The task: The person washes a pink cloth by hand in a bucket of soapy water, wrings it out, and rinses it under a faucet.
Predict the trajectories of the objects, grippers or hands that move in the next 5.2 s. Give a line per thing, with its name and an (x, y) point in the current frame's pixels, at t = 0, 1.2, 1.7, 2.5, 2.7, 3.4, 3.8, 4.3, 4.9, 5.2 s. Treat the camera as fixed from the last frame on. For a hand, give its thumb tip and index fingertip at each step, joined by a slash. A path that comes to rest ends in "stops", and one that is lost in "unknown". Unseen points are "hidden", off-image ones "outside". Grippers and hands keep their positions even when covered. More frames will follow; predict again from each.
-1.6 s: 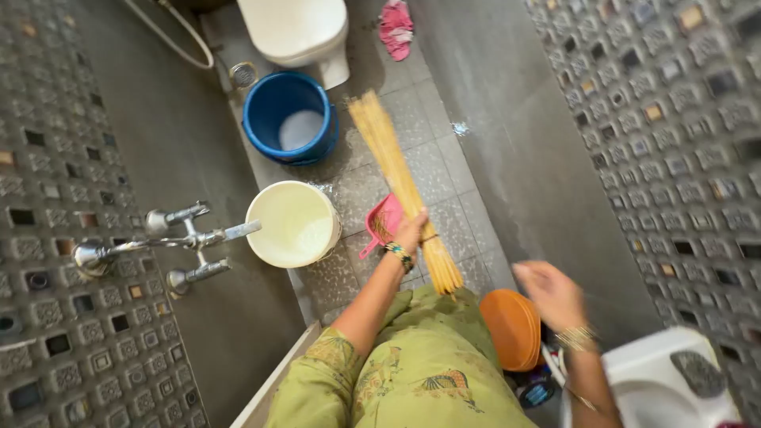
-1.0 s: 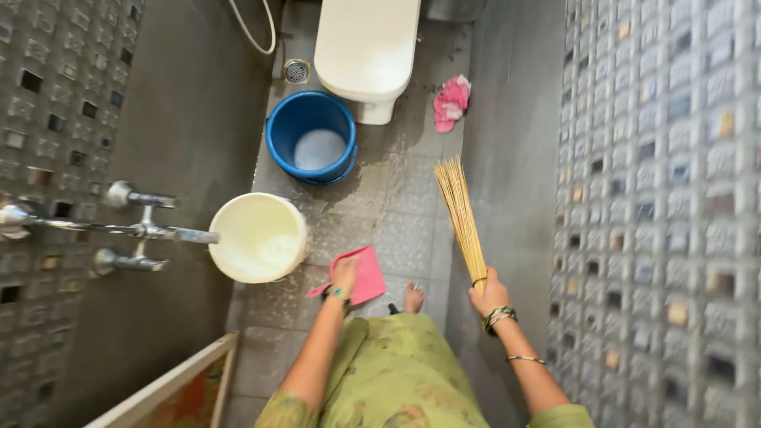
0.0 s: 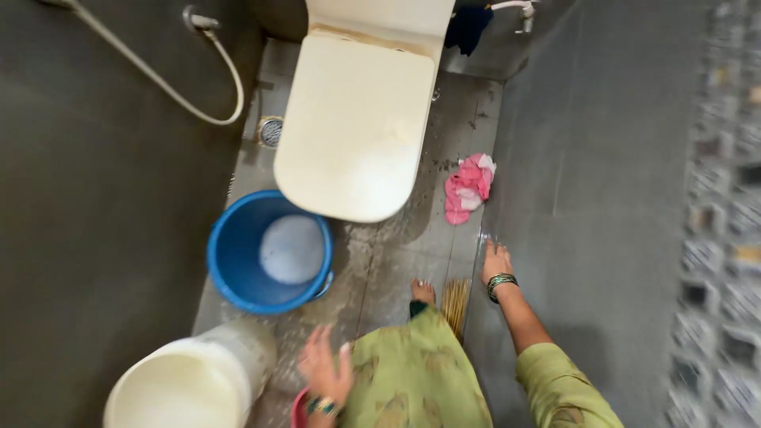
pink cloth: (468, 188) (599, 199) (538, 169) (388, 97) (389, 135) (445, 94) (438, 102) (436, 104) (381, 90) (385, 78)
large blue bucket: (271, 252) (297, 240) (307, 256) (400, 127) (422, 123) (446, 69) (458, 72) (451, 78) (403, 105) (403, 105)
left hand: (342, 348)/(324, 327) (304, 285)/(300, 290) (291, 298)/(280, 299) (370, 188)/(364, 193) (386, 184)/(376, 188) (414, 170)/(390, 169) (426, 175)/(397, 173) (412, 162)/(389, 163) (411, 106)/(384, 99) (392, 78)/(379, 57)
right hand: (487, 260)/(489, 232) (662, 203)/(670, 204) unknown

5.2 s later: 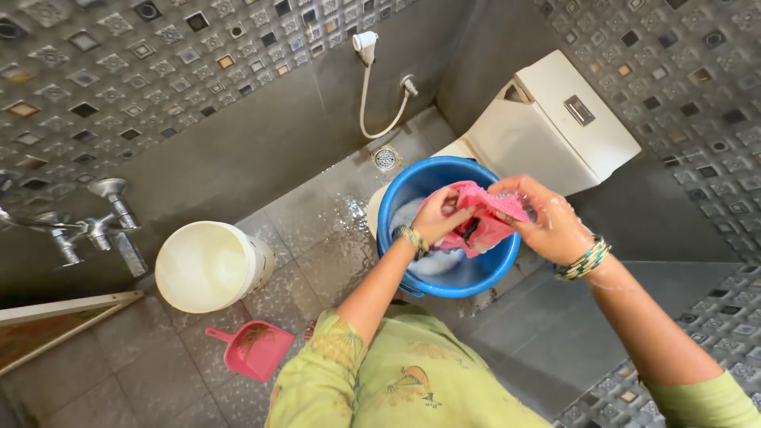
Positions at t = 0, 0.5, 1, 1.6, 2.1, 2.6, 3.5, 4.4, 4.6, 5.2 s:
pink cloth: (479, 219) (474, 207) (475, 213) (433, 217) (321, 278) (295, 316) (286, 333) (282, 334) (282, 332) (286, 325)
left hand: (466, 213)/(463, 196) (449, 186)/(441, 164) (465, 187)/(456, 183) (385, 191)/(389, 178) (304, 277)/(296, 264) (286, 320)/(264, 308) (247, 324)/(237, 318) (264, 339)/(240, 330) (256, 331)/(247, 326) (260, 322)/(248, 315)
right hand: (503, 216)/(494, 192) (527, 200)/(521, 186) (472, 214)/(473, 201) (430, 222)/(419, 182) (316, 279)/(299, 253) (292, 291)/(284, 291) (283, 315)/(275, 308) (281, 304)/(278, 311) (282, 326)/(274, 314) (282, 306)/(273, 303)

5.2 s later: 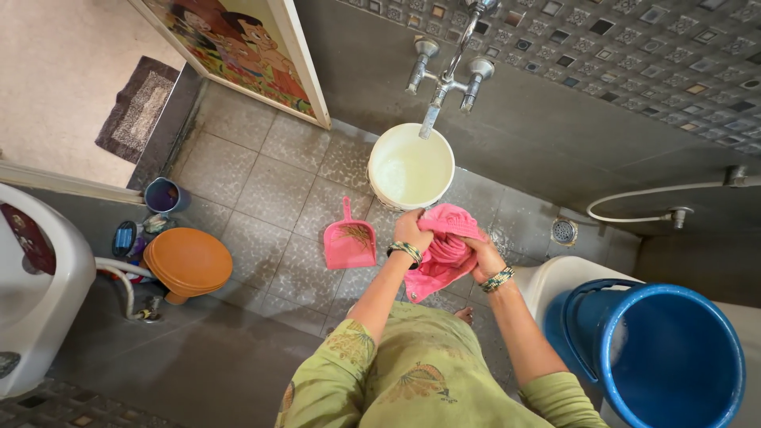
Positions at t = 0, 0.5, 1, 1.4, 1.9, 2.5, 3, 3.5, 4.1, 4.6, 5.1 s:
pink cloth: (445, 248) (443, 250) (446, 245) (429, 235) (460, 226) (546, 220) (477, 217) (470, 221) (465, 239) (452, 244) (450, 233)
left hand: (427, 224)/(425, 211) (439, 239)/(431, 219) (435, 239)/(443, 230) (423, 230)/(432, 224) (436, 206)/(412, 190) (435, 203)/(441, 209) (444, 185)/(457, 177) (457, 187)/(467, 177) (444, 202)/(442, 194) (440, 220)/(453, 210) (440, 233)/(432, 210)
right hand: (463, 235)/(457, 225) (466, 235)/(458, 230) (457, 224)/(454, 210) (462, 232)/(461, 229) (555, 197)/(547, 208) (683, 221)/(678, 223) (521, 285)/(542, 266) (494, 252)/(497, 241) (491, 233)/(490, 225) (487, 225)/(475, 224) (475, 221)/(464, 222)

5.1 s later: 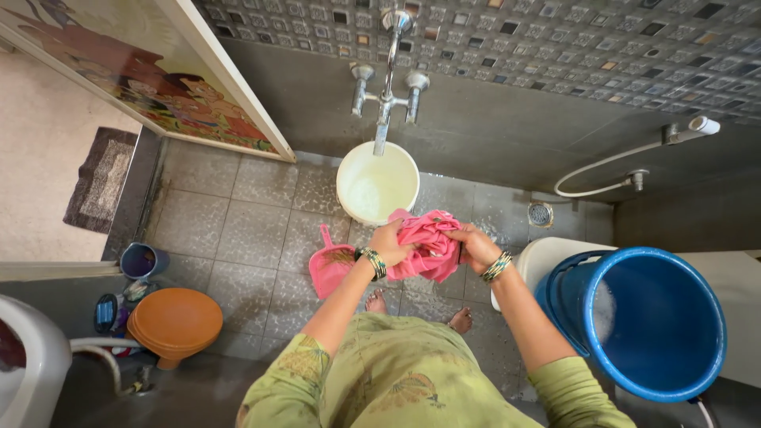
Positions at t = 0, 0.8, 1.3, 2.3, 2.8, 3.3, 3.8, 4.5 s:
pink cloth: (424, 245) (430, 238) (427, 242) (416, 244) (425, 243) (419, 247) (410, 242) (356, 248)
left hand: (415, 246)/(405, 225) (411, 233)/(414, 214) (412, 235)/(415, 216) (398, 240)/(403, 225) (409, 254)/(403, 238) (407, 259)/(403, 230) (393, 248)/(392, 225) (356, 240)/(348, 239)
right hand: (446, 230)/(436, 233) (447, 233)/(440, 223) (439, 246)/(436, 229) (437, 243)/(429, 225) (442, 238)/(432, 225) (437, 238)/(430, 223) (430, 245)/(428, 229) (384, 238)/(387, 236)

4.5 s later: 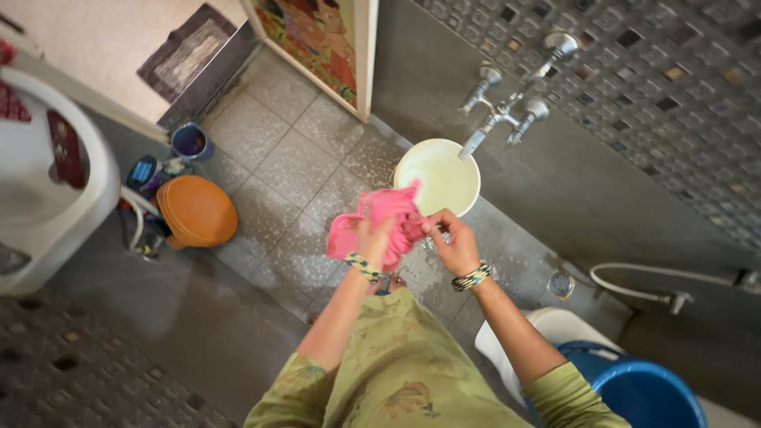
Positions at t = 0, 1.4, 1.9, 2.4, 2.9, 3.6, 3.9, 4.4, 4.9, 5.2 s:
pink cloth: (390, 224) (281, 255) (274, 255) (261, 259) (228, 249) (343, 216) (368, 207) (358, 207) (368, 213) (360, 201)
white bucket: (438, 180) (438, 180) (438, 180) (424, 184) (362, 210) (329, 202) stops
pink dustpan: (342, 237) (363, 238) (412, 244) (401, 243) stops
left hand: (390, 217)/(381, 212) (282, 268)/(281, 267) (270, 269)/(269, 270) (247, 278)/(242, 274) (249, 274)/(243, 263) (296, 212)/(304, 210) (334, 196)/(344, 191) (343, 186)/(341, 175) (342, 180)/(352, 177) (348, 177)/(354, 177)
right hand: (425, 226)/(428, 225) (360, 213)/(359, 203) (394, 256)/(391, 245) (392, 206)/(400, 201) (350, 257)/(347, 252) (353, 200)/(350, 199) (370, 188)/(373, 173) (395, 191)/(387, 176) (383, 181)/(383, 175) (375, 177)/(373, 171)

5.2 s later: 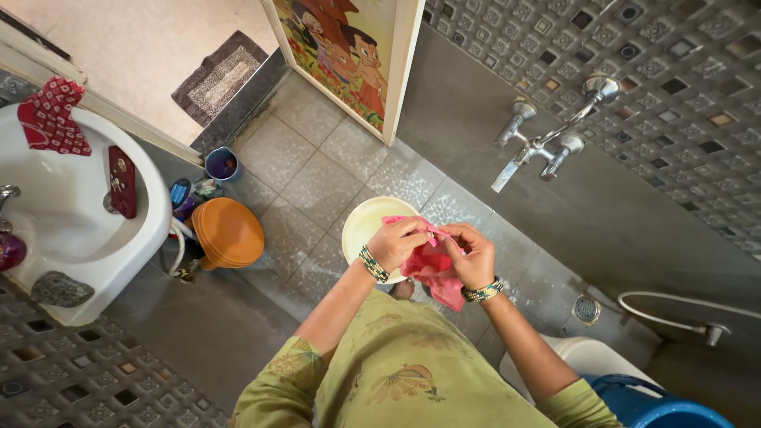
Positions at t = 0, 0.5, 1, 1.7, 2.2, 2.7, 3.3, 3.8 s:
pink cloth: (430, 262) (401, 250) (364, 239) (356, 216) (362, 215) (357, 216) (384, 242) (377, 237)
left hand: (420, 239)/(428, 240) (399, 234)/(407, 232) (357, 206)/(362, 205) (364, 210)/(372, 199) (360, 215)/(373, 185) (347, 180)/(359, 165) (380, 229)/(376, 229) (366, 227)/(365, 223)
right hand: (443, 236)/(441, 230) (421, 232)/(417, 223) (385, 230)/(381, 217) (370, 257)/(366, 244) (368, 235)/(389, 228) (398, 238)/(398, 234) (401, 246)/(399, 242) (388, 239)/(389, 236)

